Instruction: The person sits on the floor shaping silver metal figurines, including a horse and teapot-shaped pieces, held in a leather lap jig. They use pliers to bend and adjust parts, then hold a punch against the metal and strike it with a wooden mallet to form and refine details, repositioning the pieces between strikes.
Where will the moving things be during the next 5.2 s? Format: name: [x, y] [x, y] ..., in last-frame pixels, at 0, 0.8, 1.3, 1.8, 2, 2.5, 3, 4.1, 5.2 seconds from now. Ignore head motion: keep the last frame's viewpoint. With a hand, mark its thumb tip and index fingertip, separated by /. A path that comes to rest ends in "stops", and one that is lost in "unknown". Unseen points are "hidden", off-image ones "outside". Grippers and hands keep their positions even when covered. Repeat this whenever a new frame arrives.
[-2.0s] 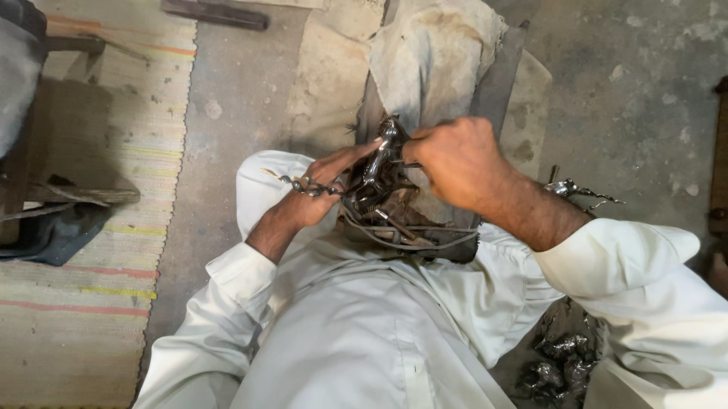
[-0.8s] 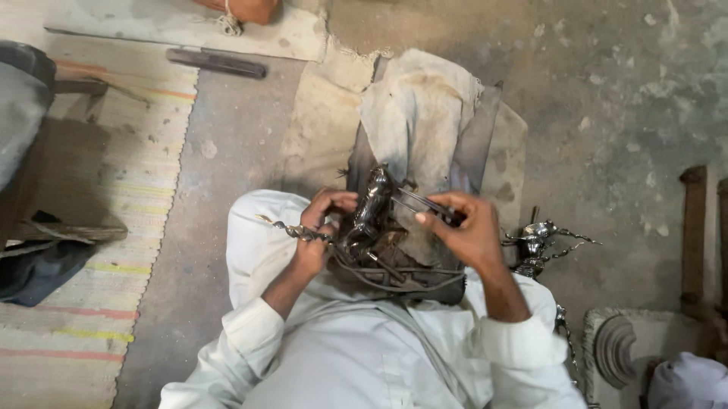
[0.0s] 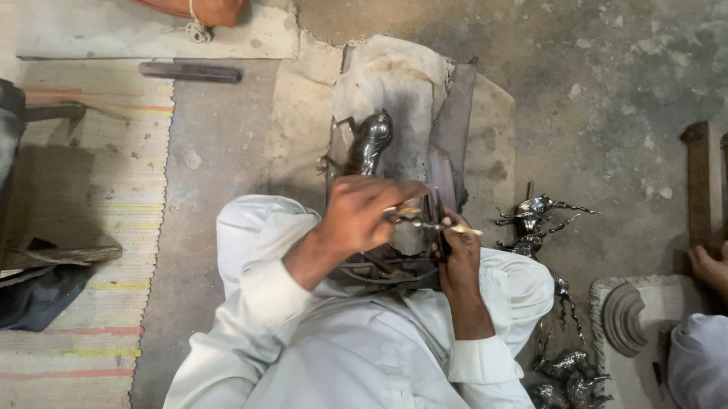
silver antelope figurine with twisted horns: [366, 153] [380, 165] [376, 179] [376, 179] [376, 179] [376, 179] [376, 179] [376, 179] [386, 199]
dark metal pliers: [436, 222] [433, 189] hidden hidden hidden hidden hidden hidden hidden
grey looped cord: [390, 281] [390, 281] [390, 281] [390, 281] [409, 280] [421, 257] [441, 242] [392, 202] [405, 226]
small punch with brown handle: [379, 262] [379, 262] [379, 262] [374, 261] [362, 267] [375, 277] [377, 271] [336, 217] [357, 248]
left hand: [395, 215]/[415, 188] [420, 248]/[424, 222] [350, 264]/[363, 252] [362, 269]/[365, 256] [351, 275]/[359, 260] [362, 278]/[369, 249] [367, 271]/[375, 251] [335, 228]/[327, 194] [362, 250]/[339, 221]
right hand: [444, 218]/[441, 206] [472, 173]/[440, 170] [482, 213]/[479, 204] [453, 251]/[456, 226] [459, 233]/[456, 219] [510, 184]/[497, 185] [558, 208]/[536, 205] [470, 218]/[474, 181] [446, 265]/[448, 250]

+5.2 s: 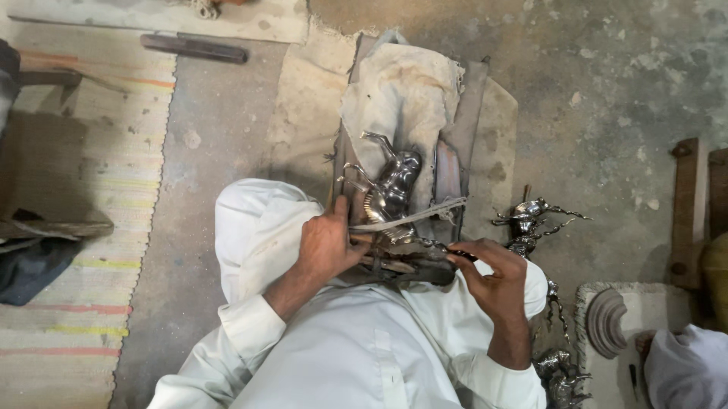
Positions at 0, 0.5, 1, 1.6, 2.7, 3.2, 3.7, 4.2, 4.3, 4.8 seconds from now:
grey looped cord: [407, 219] [402, 212] [400, 213] [400, 213] [400, 213] [430, 215] [466, 222] [475, 236] [481, 235] [437, 234]
long dark wooden mallet stick: hidden hidden hidden hidden hidden [548, 280] [537, 294] [540, 324] [542, 322] [552, 331]
small punch with brown handle: [358, 237] [338, 222] [381, 252] [384, 285] [365, 295] [341, 256] [374, 244] [377, 247] [381, 248] [377, 259]
left hand: [365, 240]/[344, 209] [333, 228]/[342, 193] [389, 247]/[399, 205] [391, 292]/[388, 280] [368, 295]/[381, 274] [339, 248]/[352, 229] [362, 241]/[384, 214] [369, 239]/[388, 220] [376, 242]/[388, 224] [390, 248]/[389, 230]
right hand: [449, 256]/[453, 242] [448, 243]/[454, 224] [512, 253]/[532, 195] [505, 230]/[507, 214] [435, 236]/[429, 226] [557, 309]/[560, 278] [528, 325]/[520, 296] [532, 350]/[523, 320] [534, 351]/[526, 319] [561, 376]/[562, 351]

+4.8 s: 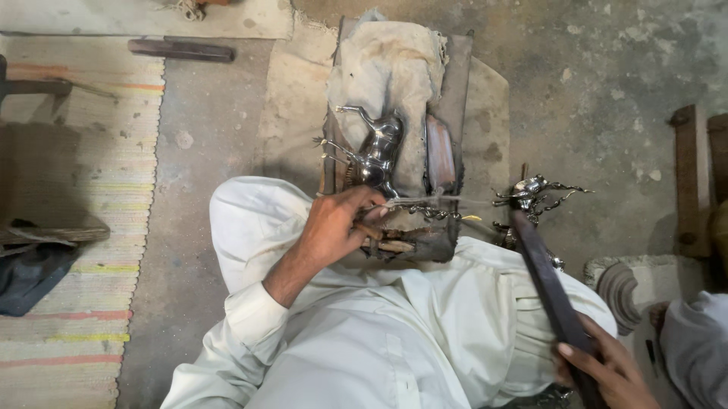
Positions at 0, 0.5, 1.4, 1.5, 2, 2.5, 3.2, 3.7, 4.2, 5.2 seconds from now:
silver antelope figurine with twisted horns: [379, 155] [379, 155] [377, 156] [377, 157] [377, 155] [382, 158] [387, 167] [386, 164] [382, 162] [375, 150]
grey looped cord: [427, 201] [420, 198] [396, 202] [387, 203] [364, 187] [363, 178] [375, 182] [377, 181] [374, 186] [372, 188]
long dark wooden mallet stick: [554, 301] [573, 261] [478, 183] [488, 186] [503, 188] [535, 181] [514, 201] [520, 208] [505, 209] [483, 201]
small punch with brown handle: [367, 231] [370, 231] [341, 218] [323, 210] [314, 160] [305, 104] [322, 107] [327, 153] hidden hidden
left hand: [380, 218]/[378, 199] [372, 226]/[380, 206] [352, 218]/[351, 207] [333, 212]/[334, 203] [321, 145]/[310, 160] [334, 108]/[311, 125] [349, 112]/[323, 127] [334, 147]/[336, 127] [342, 140]/[330, 132] [330, 101]/[345, 108]
right hand: [566, 344]/[566, 322] [522, 277]/[542, 265] [445, 213]/[456, 203] [448, 212]/[459, 202] [456, 210]/[471, 198] [475, 208]/[497, 196] [465, 218]/[489, 205] [460, 219]/[488, 212] [455, 219]/[478, 212] [433, 210]/[458, 201]

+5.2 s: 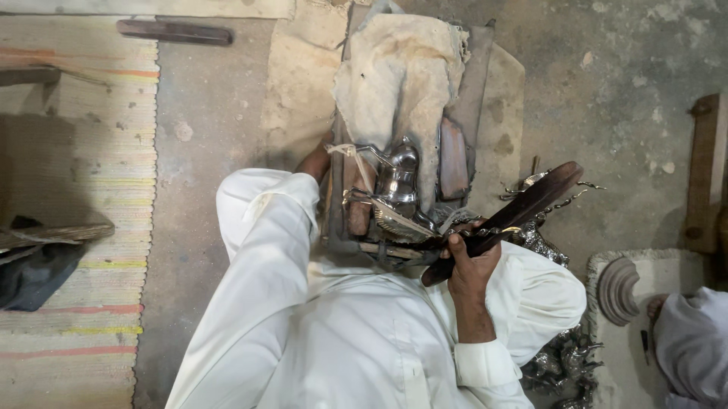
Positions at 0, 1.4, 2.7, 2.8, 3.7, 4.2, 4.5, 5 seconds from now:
silver antelope figurine with twisted horns: [398, 185] [406, 203] stops
grey looped cord: [390, 212] [407, 224] stops
long dark wooden mallet stick: [503, 223] [525, 229] [536, 232] [533, 227] [585, 216] [547, 202] [541, 179] [550, 164]
small punch with brown handle: hidden [278, 135] [446, 193] [446, 193] [440, 183] [434, 182] [424, 173] [392, 148]
left hand: [344, 110]/[358, 113] [299, 141]/[300, 127] [421, 202]/[439, 188] [422, 202]/[437, 187] [420, 195]/[429, 178] [422, 196]/[424, 178] [414, 190]/[418, 173] [404, 171]/[393, 158]
right hand: [451, 230]/[476, 218] [485, 245]/[495, 233] [537, 246]/[553, 216] [533, 244]/[549, 212] [558, 224]/[584, 215] [551, 219]/[553, 187] [541, 194]/[538, 159] [531, 181]/[521, 147]

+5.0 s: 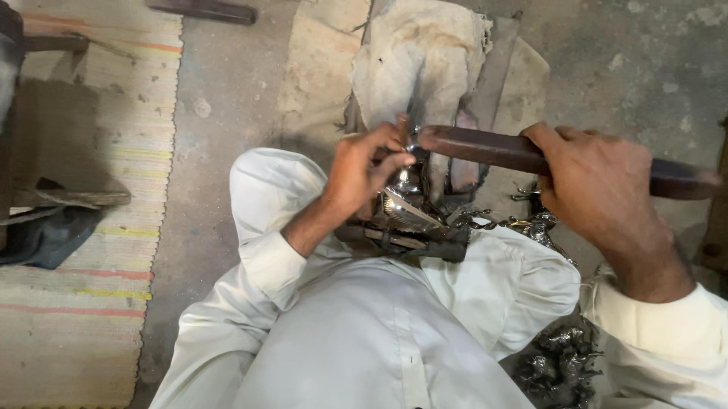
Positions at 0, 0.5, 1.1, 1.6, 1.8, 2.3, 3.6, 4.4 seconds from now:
long dark wooden mallet stick: [563, 160] [547, 157] [566, 104] [543, 79] [536, 68] [568, 119] [503, 135] [561, 149]
small punch with brown handle: [404, 133] [443, 124] [432, 114] [411, 114] [412, 116] [439, 118] [396, 144] [436, 140]
left hand: [414, 157]/[405, 144] [434, 154]/[443, 122] [429, 147]/[426, 121] [423, 141]/[409, 118] [422, 142]/[409, 121] [431, 146]/[431, 122] [404, 164]/[392, 144] [432, 163]/[429, 141]
right hand: [542, 176]/[535, 141] [525, 175]/[549, 149] [551, 113]/[551, 78] [532, 99]/[535, 71] [527, 97]/[527, 60] [553, 132]/[557, 97] [497, 148]/[499, 119] [551, 167]/[556, 137]

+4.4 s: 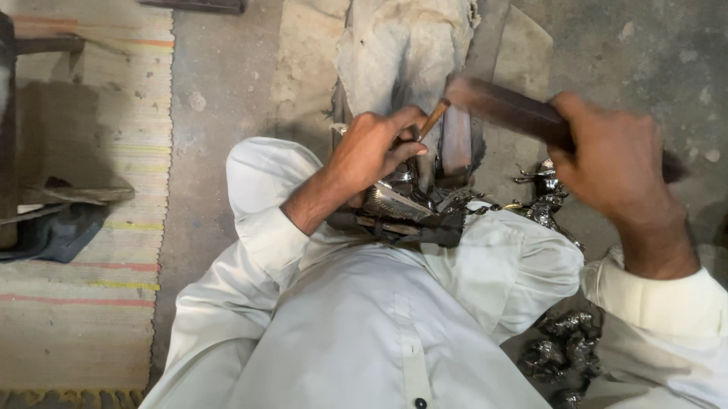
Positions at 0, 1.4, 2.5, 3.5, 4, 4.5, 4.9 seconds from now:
long dark wooden mallet stick: [563, 128] [651, 75] [610, 179] [595, 120] [525, 117] [505, 119] [515, 133]
small punch with brown handle: [429, 124] [449, 130] [480, 147] [437, 141] hidden hidden hidden
left hand: [425, 149]/[421, 125] [448, 157]/[443, 130] [457, 171]/[471, 145] [423, 163]/[421, 144] [391, 162]/[376, 149] [393, 165]/[373, 159] [391, 163]/[375, 147]
right hand: [552, 148]/[557, 116] [608, 117]/[649, 96] [576, 192]/[607, 185] [567, 147]/[584, 116] [508, 134]/[498, 102] [485, 135]/[470, 100] [485, 123]/[476, 111]

